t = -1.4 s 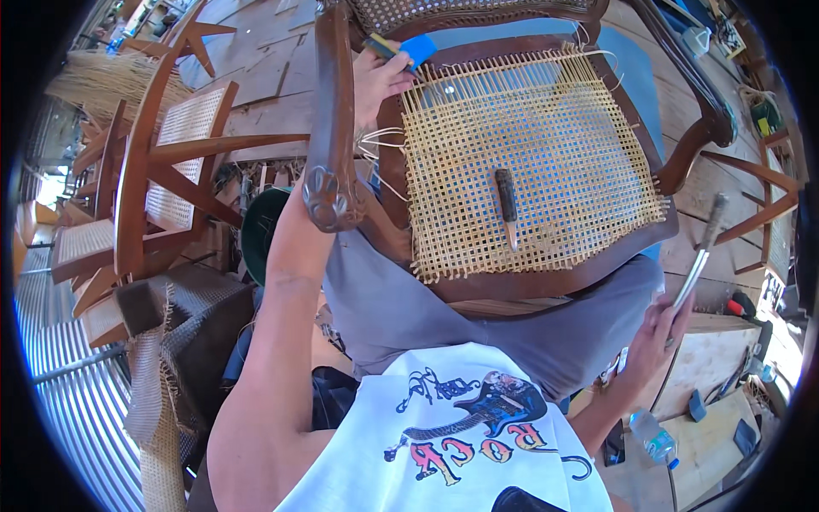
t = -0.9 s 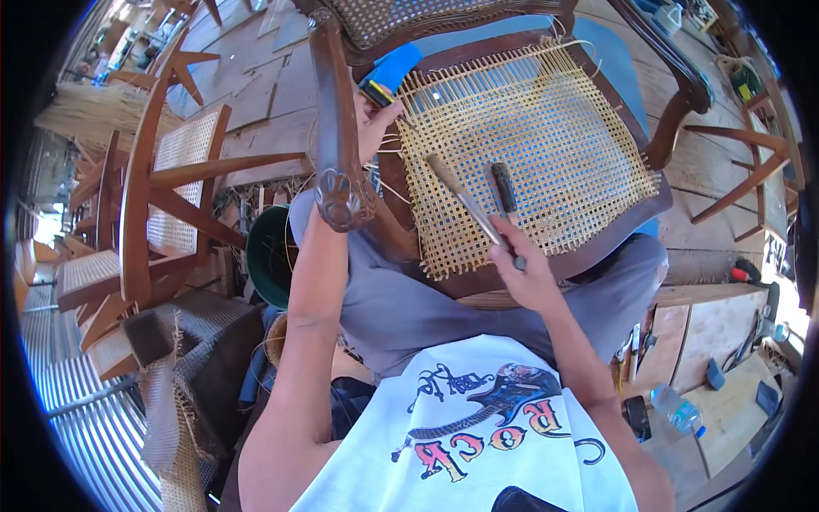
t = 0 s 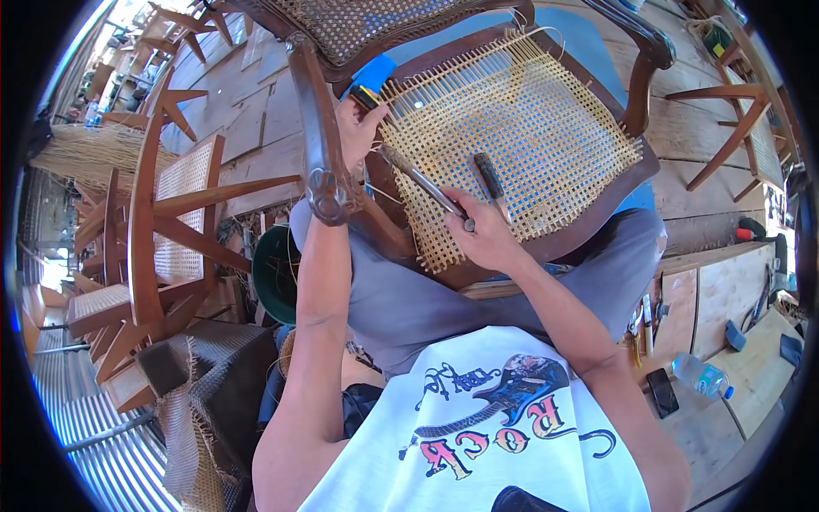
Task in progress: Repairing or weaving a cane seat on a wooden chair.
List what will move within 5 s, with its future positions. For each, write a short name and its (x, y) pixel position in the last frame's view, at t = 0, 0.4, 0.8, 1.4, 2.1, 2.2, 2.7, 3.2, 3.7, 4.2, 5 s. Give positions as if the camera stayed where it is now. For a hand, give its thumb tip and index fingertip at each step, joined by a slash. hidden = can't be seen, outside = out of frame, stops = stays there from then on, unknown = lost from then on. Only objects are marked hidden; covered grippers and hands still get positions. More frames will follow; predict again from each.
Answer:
small metal hammer: (427, 187) (426, 169) (475, 143) (444, 134) (558, 146) (559, 137) (594, 135) (580, 119) stops
blue block: (372, 77) (372, 77) (372, 77) (372, 77) (372, 77) (372, 77) (372, 77) (372, 77) (369, 84) (438, 132) (571, 68)
yellow and black screwdriver: (366, 99) (357, 97) (363, 97) (375, 94) (355, 86) (345, 90) (342, 107) (322, 104) (286, 114) (288, 103) (288, 106)
left hand: (388, 106)/(381, 96) (378, 101)/(370, 95) (383, 100)/(374, 97) (387, 104)/(379, 97) (373, 90)/(365, 84) (365, 90)/(351, 82) (347, 122)/(349, 109) (342, 92)/(307, 84) (303, 109)/(298, 106) (302, 105)/(304, 102) (301, 107)/(305, 103)
right hand: (451, 215)/(446, 190) (449, 199)/(443, 177) (483, 171)/(487, 155) (459, 161)/(460, 141) (562, 182)/(570, 157) (564, 175)/(575, 146) (581, 175)/(609, 152) (562, 149)/(568, 124) (369, 106)/(351, 88) (452, 147)/(448, 130) (573, 85)/(579, 63)

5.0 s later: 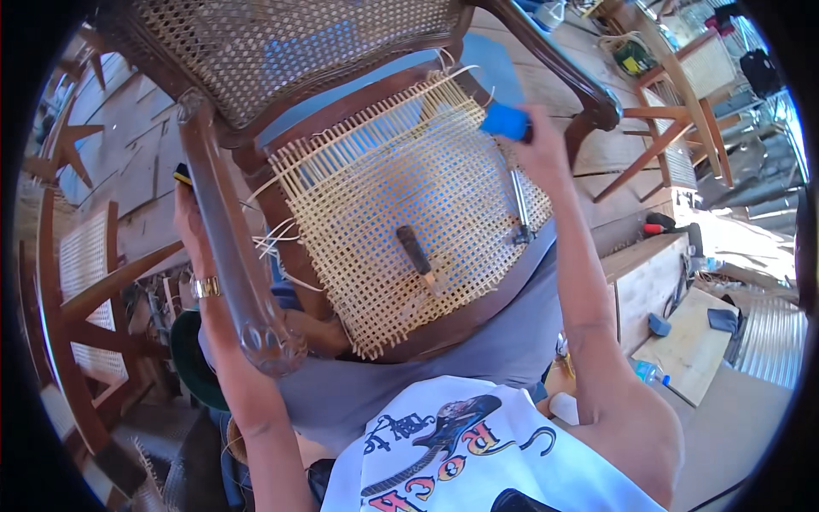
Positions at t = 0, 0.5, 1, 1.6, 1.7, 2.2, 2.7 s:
blue block: (507, 123) (516, 49) (450, 77) (451, 59) (443, 62) stops
yellow and black screwdriver: (184, 175) (239, 158) (235, 169) (257, 151) (257, 149) (259, 144) (259, 140)
left hand: (199, 177)/(204, 169) (259, 162)/(233, 149) (255, 170)/(233, 159) (257, 155)/(235, 143) (261, 158)/(237, 145) (285, 147)/(270, 141) (284, 147)/(270, 138)
right hand: (504, 138)/(513, 115) (510, 59)/(532, 28) (469, 85)/(465, 69) (462, 68)/(455, 53) (463, 60)/(458, 42) (437, 247)/(453, 211) (517, 199)/(531, 195)

